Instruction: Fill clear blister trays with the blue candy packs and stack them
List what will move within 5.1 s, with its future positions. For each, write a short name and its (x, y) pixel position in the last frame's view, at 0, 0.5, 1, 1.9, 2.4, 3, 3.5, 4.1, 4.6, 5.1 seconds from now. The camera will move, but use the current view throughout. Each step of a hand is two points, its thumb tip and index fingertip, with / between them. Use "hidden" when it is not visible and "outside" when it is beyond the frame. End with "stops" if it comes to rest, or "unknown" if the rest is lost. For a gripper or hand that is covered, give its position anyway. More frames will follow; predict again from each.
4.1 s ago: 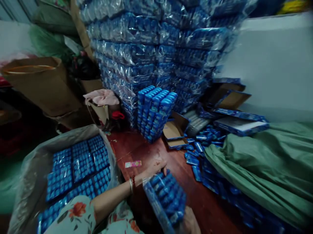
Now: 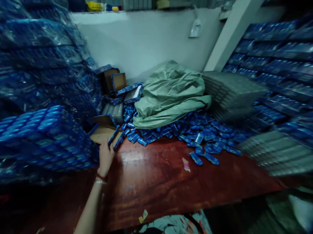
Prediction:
shallow blue cardboard box: (103, 135) (132, 148) (162, 162) (145, 169) hidden hidden hidden hidden hidden hidden
blister tray of blue candy packs: (32, 124) (32, 124) (32, 124) (8, 134) (158, 154) (162, 170) (159, 191) (160, 192) (160, 194) (162, 200)

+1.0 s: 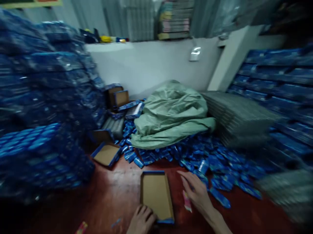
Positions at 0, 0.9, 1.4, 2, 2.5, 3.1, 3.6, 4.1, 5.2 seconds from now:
shallow blue cardboard box: (156, 196) (129, 210) hidden hidden hidden hidden hidden hidden hidden
blister tray of blue candy packs: (24, 140) outside (151, 185) (156, 205) outside outside outside outside outside
right hand: (183, 180)/(177, 174) (11, 138)/(15, 135) (154, 185)/(163, 164) (157, 174)/(155, 169) (152, 200)/(153, 200) (151, 198)/(153, 198) (140, 199)/(142, 204) (140, 208)/(140, 208) (143, 203)/(143, 184)

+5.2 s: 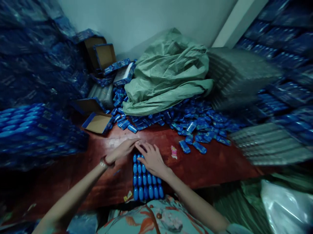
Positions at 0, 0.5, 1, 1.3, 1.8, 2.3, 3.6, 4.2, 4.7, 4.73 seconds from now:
blister tray of blue candy packs: (147, 179) (146, 170) (143, 158) (150, 163) (142, 173) stops
clear plastic bag: hidden hidden (309, 226) (285, 213) (192, 165) (169, 148) (142, 140) (142, 139) stops
left hand: (137, 148)/(141, 146) (150, 174)/(150, 159) (157, 171)/(162, 158) (174, 176)/(180, 160) (173, 162)/(171, 170) unknown
right hand: (138, 157)/(137, 144) (208, 155)/(204, 155) outside/(302, 224) (272, 190)/(267, 199) (190, 157)/(182, 154) (150, 132)/(150, 127) (155, 144)/(155, 150) (157, 157)/(157, 155) (153, 147)/(152, 151) (154, 149)/(152, 152)

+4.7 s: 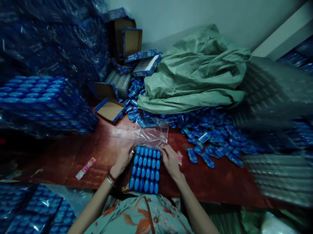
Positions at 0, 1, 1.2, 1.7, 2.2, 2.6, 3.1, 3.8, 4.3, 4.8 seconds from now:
shallow blue cardboard box: hidden hidden (144, 165) (144, 137) (141, 138) (141, 137) (139, 136) (148, 137) (144, 139) (123, 170)
blister tray of blue candy packs: (145, 170) (144, 164) (144, 152) (146, 121) (141, 121) (140, 119) (137, 118) (145, 127) (143, 123) (128, 156)
clear plastic bag: (151, 133) (144, 161) (145, 156) (146, 125) (141, 130) (138, 131) (137, 129) (146, 133) (144, 135) (127, 164)
left hand: (133, 147)/(136, 150) (127, 183)/(128, 192) (122, 153)/(123, 160) (129, 102)/(134, 103) (129, 101)/(137, 102) (126, 103)/(135, 106) (117, 101)/(127, 102) (136, 149)/(143, 150) (126, 137)/(126, 133) (111, 137)/(122, 143)
right hand: (162, 149)/(159, 151) (160, 175)/(164, 185) (171, 149)/(171, 157) (165, 94)/(166, 100) (138, 105)/(130, 100) (200, 66)/(194, 69) (152, 131)/(137, 120) (164, 116)/(164, 123) (155, 121)/(158, 116) (138, 163)/(134, 158)

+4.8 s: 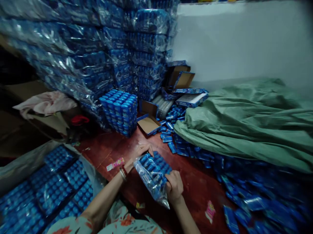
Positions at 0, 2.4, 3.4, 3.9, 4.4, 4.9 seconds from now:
blister tray of blue candy packs: (119, 99) (119, 99) hidden (130, 124) (152, 176) (157, 185)
left hand: (149, 146)/(153, 156) (37, 157)/(21, 152) unknown
right hand: (166, 183)/(162, 176) (132, 150)/(132, 147) (142, 89)/(138, 92) (144, 128)/(144, 117) (168, 176)/(171, 163) (166, 163)/(166, 156)

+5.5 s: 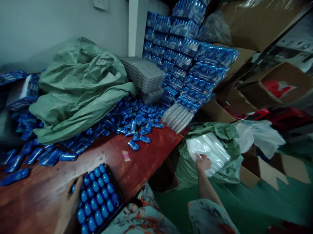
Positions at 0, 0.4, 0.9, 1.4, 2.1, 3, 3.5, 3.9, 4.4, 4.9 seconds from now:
blister tray of blue candy packs: (97, 198) (97, 197) (97, 198) (97, 198) (97, 198) (97, 198) (95, 206) (94, 204) (92, 206) (92, 206)
clear plastic bag: (205, 153) (205, 153) (184, 152) (123, 158) (70, 163) (86, 158) (80, 163) (81, 162) (80, 175) (83, 201)
left hand: (82, 178)/(85, 176) (84, 177)/(84, 177) (103, 171)/(93, 155) (100, 156)/(102, 161) (7, 151)/(14, 153) (74, 183)/(77, 178) (69, 193)/(71, 189) (62, 194)/(66, 189) outside/(74, 233) unknown
right hand: (198, 152)/(200, 155) (197, 152)/(198, 155) (177, 141)/(178, 145) (105, 152)/(110, 149) (62, 129)/(66, 127) (102, 162)/(103, 164) (99, 166)/(102, 166) (100, 169)/(102, 165) (118, 186)/(108, 193) (115, 212)/(117, 222)

